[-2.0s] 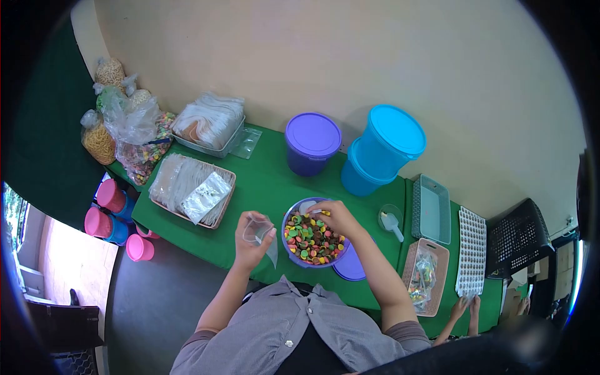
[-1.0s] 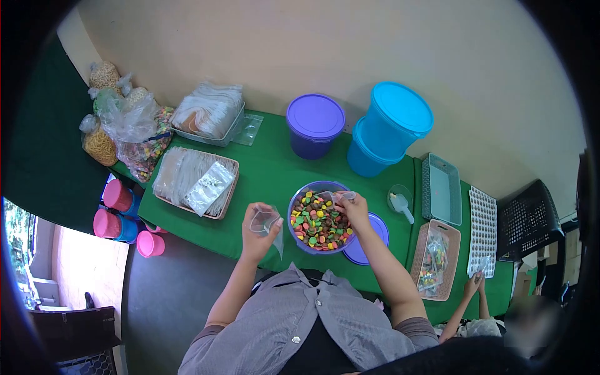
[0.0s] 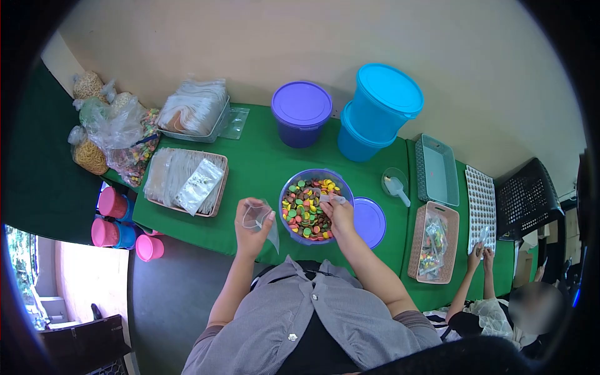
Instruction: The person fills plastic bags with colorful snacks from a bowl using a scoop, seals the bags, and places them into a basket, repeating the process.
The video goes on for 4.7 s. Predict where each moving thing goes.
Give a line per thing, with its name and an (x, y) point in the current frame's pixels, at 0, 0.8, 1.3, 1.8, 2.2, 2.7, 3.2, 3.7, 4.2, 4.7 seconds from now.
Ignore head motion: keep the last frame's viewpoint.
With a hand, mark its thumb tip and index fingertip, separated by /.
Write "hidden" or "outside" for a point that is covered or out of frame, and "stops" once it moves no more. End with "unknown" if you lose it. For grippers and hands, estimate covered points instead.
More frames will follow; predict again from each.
translucent plastic scoop: (323, 199) (332, 195) (349, 197) (347, 197) (335, 188) (335, 186) (334, 202) (329, 204) stops
clear zip bag: (262, 221) (274, 219) (294, 202) (307, 207) (299, 198) (297, 190) (286, 183) (294, 209) (290, 218) (285, 234)
left hand: (273, 215)/(259, 204) (289, 212)/(275, 198) (316, 215)/(306, 185) (336, 227)/(330, 190) (327, 211)/(320, 178) (326, 205)/(322, 174) (298, 186)/(287, 168) (302, 209)/(292, 191) (300, 217)/(288, 201) (287, 230)/(275, 205)
right hand: (332, 196)/(329, 193) (351, 199)/(349, 197) (377, 199)/(373, 195) (367, 191)/(367, 183) (351, 182)/(354, 175) (358, 177)/(359, 170) (356, 205)/(359, 199) (351, 268)/(352, 256) (337, 275)/(336, 267) (334, 230)/(347, 212)

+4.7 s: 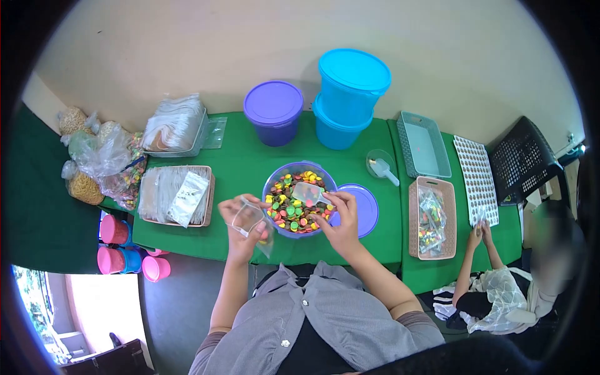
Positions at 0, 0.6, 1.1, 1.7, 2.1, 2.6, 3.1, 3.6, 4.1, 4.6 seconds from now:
clear zip bag: (253, 225) (295, 234) (297, 244) (306, 248) (315, 226) (349, 244) (442, 238) (443, 234) hidden hidden
clear zip bag: (188, 198) (188, 198) (188, 198) (188, 198) (188, 198) (188, 198) (188, 198) (188, 198) (192, 193) (337, 201)
left hand: (261, 223)/(248, 201) (291, 221)/(292, 216) (291, 217)/(294, 215) (286, 217)/(294, 211) (314, 230)/(307, 207) (327, 228)/(337, 219) (305, 204)/(317, 199) (203, 205)/(190, 193) (197, 200)/(196, 195) (324, 206)/(320, 188)
right hand: (315, 218)/(324, 198) (302, 219)/(301, 212) (303, 219)/(301, 216) (318, 220)/(309, 219) (307, 231)/(313, 204) (353, 222)/(347, 219) (440, 230)/(449, 225) (404, 200)/(421, 190) (354, 195)/(363, 176) (342, 206)/(338, 203)

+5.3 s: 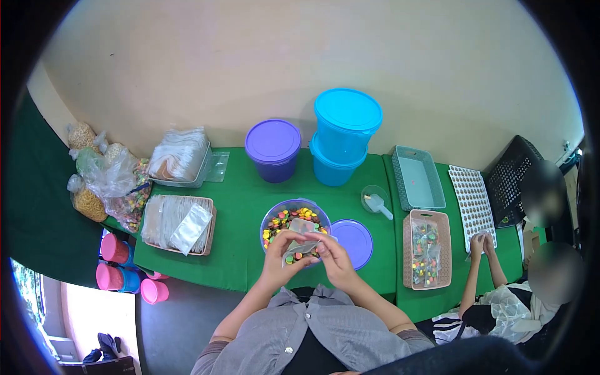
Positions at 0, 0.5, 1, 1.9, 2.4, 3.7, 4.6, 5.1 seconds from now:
translucent plastic scoop: (304, 227) (304, 227) (304, 227) (304, 227) (304, 227) (304, 227) (310, 213) (307, 221)
clear zip bag: (302, 249) (309, 253) (312, 258) (298, 261) (312, 271) (244, 253) (236, 255) (237, 258)
left hand: (311, 258)/(297, 242) (322, 268)/(319, 234) (317, 266)/(320, 237) (305, 263)/(305, 257) (325, 287)/(317, 240) (233, 261)/(221, 242) (226, 242)/(218, 236) (231, 245)/(222, 238)
right hand: (322, 245)/(308, 234) (315, 251)/(318, 222) (320, 256)/(320, 224) (315, 262)/(311, 249) (321, 263)/(325, 259) (328, 239)/(338, 220) (315, 220)/(313, 216) (312, 217)/(310, 218)

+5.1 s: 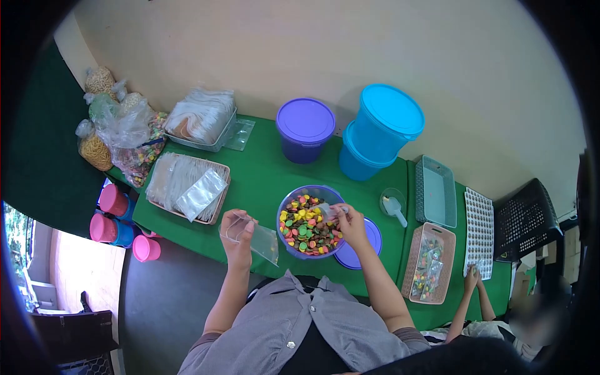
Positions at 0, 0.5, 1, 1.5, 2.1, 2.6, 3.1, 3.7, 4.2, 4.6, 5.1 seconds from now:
translucent plastic scoop: (327, 211) (328, 210) (323, 214) (321, 216) (336, 218) (342, 231) (339, 225) (346, 224) (338, 234) (326, 236) (337, 220)
clear zip bag: (256, 239) (256, 239) (258, 238) (257, 240) (280, 234) (283, 234) (287, 230) (294, 225) (286, 214) (275, 213) (287, 217)
left hand: (252, 224)/(243, 214) (250, 223)/(241, 212) (252, 220)/(244, 211) (253, 221)/(244, 213) (302, 236)/(292, 217) (319, 245)/(320, 221) (321, 240)/(318, 214) (326, 237)/(326, 210) (298, 217)/(289, 201) (289, 216)/(277, 198) (296, 223)/(287, 202)
right hand: (337, 208)/(333, 208) (338, 202)/(331, 205) (338, 211)/(330, 212) (338, 214)/(330, 214) (366, 220)/(355, 219) (369, 219)/(361, 222) (354, 211)/(350, 216) (360, 212)/(354, 217) (350, 222)/(347, 224) (341, 225)/(336, 227) (366, 216)/(356, 218)

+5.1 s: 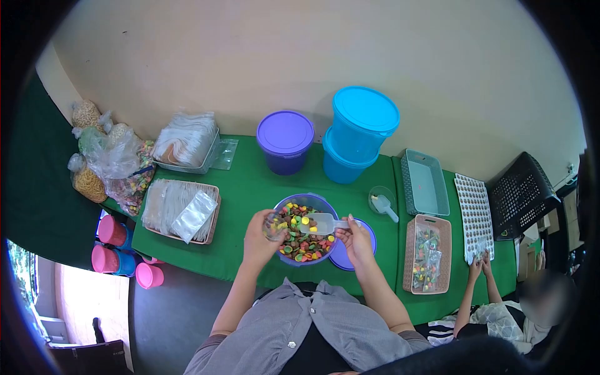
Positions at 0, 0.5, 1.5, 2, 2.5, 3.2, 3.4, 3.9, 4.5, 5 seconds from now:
translucent plastic scoop: (323, 224) (322, 238) (315, 227) (310, 226) (324, 217) (322, 226) (317, 240) (317, 234) (323, 231) (323, 231)
clear zip bag: (275, 227) (292, 243) (267, 230) (268, 231) (269, 230) (285, 241) (293, 241) (271, 244) (317, 264) (331, 268)
left hand: (284, 232)/(273, 213) (307, 251)/(302, 226) (278, 232)/(267, 215) (280, 233)/(268, 217) (279, 233)/(269, 217) (301, 247)/(293, 225) (306, 247)/(296, 221) (243, 220)/(253, 211) (311, 258)/(308, 241) (322, 253)/(324, 253)
right hand: (352, 216)/(343, 220) (335, 235)/(335, 232) (327, 221)/(325, 222) (323, 219)/(320, 220) (348, 212)/(340, 213) (348, 216)/(342, 217) (331, 242)/(334, 237) (329, 231)/(328, 226) (316, 259)/(313, 252) (342, 262)/(340, 257)

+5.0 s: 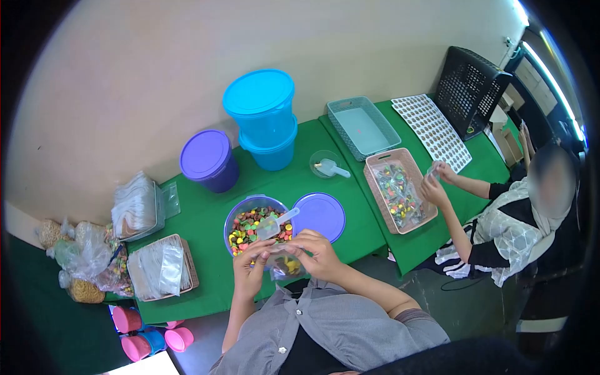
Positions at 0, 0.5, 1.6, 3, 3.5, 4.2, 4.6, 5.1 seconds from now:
translucent plastic scoop: (273, 226) (273, 226) (273, 226) (273, 226) (273, 226) (273, 226) (259, 233) (262, 233)
clear zip bag: (284, 261) (298, 235) (308, 224) (303, 239) (343, 190) (395, 192) stops
left hand: (268, 252)/(273, 249) (303, 260)/(296, 229) (260, 229)/(279, 221) (292, 237)/(298, 227) (292, 239)/(292, 219) (196, 258)/(194, 250) (189, 285)/(175, 278) (177, 285)/(167, 277)
right hand: (289, 251)/(286, 247) (294, 262)/(291, 240) (335, 218)/(330, 228) (325, 227)/(324, 238) (368, 198)/(363, 193) (365, 204)/(374, 185) (255, 244)/(238, 228) (259, 251)/(245, 234)

